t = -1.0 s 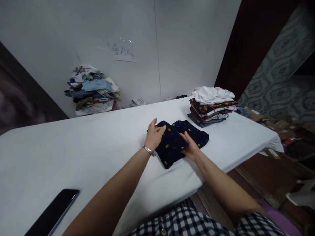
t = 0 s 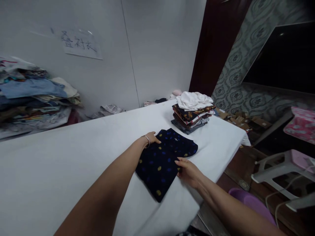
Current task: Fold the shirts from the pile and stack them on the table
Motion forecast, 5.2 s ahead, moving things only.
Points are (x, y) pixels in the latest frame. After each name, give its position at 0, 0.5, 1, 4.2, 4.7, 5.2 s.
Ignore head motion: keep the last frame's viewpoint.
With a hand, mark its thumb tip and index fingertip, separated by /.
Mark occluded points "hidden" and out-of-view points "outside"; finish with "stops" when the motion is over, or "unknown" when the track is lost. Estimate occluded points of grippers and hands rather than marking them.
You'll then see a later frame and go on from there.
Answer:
navy polka-dot shirt: (163, 161) (138, 135) (141, 188) hidden hidden hidden
left hand: (160, 141)/(157, 132) (117, 147)/(91, 117) (108, 209)/(95, 199) outside unknown
right hand: (174, 162)/(176, 160) (165, 145)/(166, 142) (162, 181)/(159, 165) unknown

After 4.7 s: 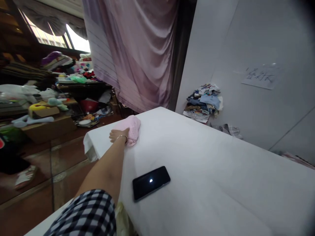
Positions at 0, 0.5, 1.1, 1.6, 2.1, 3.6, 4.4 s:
pink dotted shirt: (129, 129) (158, 117) (230, 184) (263, 211) outside outside (312, 230)
left hand: (128, 128)/(115, 131) (172, 133)/(172, 126) (198, 158)/(189, 150) (213, 147)/(212, 145) (263, 194)/(253, 178) (236, 120)/(231, 117) (191, 146)/(185, 142)

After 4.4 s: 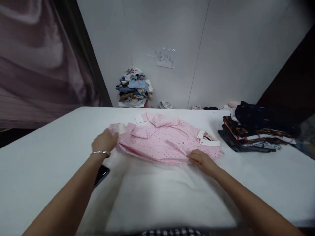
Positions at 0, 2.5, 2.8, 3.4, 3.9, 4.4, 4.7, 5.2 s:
pink dotted shirt: (165, 140) (167, 158) (156, 147) (154, 144) (157, 150) (164, 153) (166, 151) (157, 146)
left hand: (119, 135)/(113, 134) (87, 177)/(92, 176) (114, 140)/(112, 144) unknown

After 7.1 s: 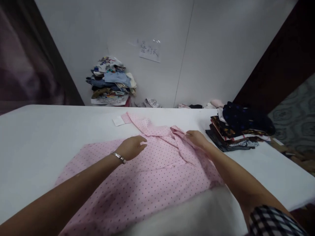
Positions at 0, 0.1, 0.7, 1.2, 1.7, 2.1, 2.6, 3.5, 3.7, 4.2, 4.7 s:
pink dotted shirt: (148, 174) (146, 172) (138, 186) (137, 181) (144, 182) (142, 184) (144, 178) (153, 166) (151, 164) (145, 162) (148, 179)
left hand: (148, 144)/(147, 142) (156, 144)/(156, 142) (181, 144)/(188, 154) (133, 188)/(152, 190) (103, 185)/(100, 180) (96, 218)/(90, 219) (93, 203)/(91, 187) (124, 129)/(126, 122) (128, 124)/(134, 116) (125, 126)/(125, 126) (113, 149)/(116, 149)
right hand: (185, 136)/(186, 138) (188, 131)/(190, 135) (201, 136)/(199, 134) (209, 184)/(203, 166) (208, 185)/(202, 177) (212, 168)/(207, 162) (213, 174)/(208, 163) (167, 129)/(168, 128) (167, 133)/(169, 135) (177, 127)/(178, 127) (176, 151)/(172, 148)

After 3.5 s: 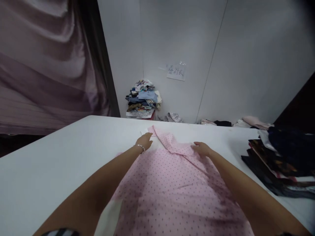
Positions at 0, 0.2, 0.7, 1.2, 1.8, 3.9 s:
pink dotted shirt: (175, 187) (173, 184) (169, 181) (172, 204) (176, 210) (159, 219)
left hand: (151, 141)/(153, 134) (154, 137)/(159, 129) (154, 139)/(153, 139) (141, 160)/(143, 160) (157, 144)/(157, 142) (139, 195)/(147, 194)
right hand: (192, 146)/(193, 145) (191, 151)/(193, 153) (205, 146)/(206, 147) (205, 177)/(199, 172) (164, 181)/(167, 156) (185, 154)/(180, 149)

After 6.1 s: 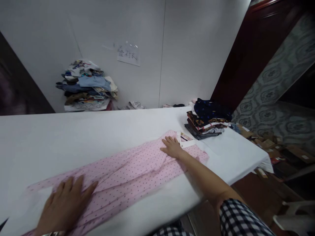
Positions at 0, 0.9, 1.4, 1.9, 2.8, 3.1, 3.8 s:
pink dotted shirt: (128, 177) (151, 169) (149, 171) (147, 172) (152, 166) (139, 174) (157, 166)
left hand: (84, 198)/(93, 184) (71, 190)/(63, 183) unknown
right hand: (159, 149)/(159, 141) (136, 183)/(134, 169) (136, 183)/(134, 168) (109, 218)/(106, 195) (146, 171)/(149, 150) (133, 182)/(129, 164) (155, 154)/(147, 150)

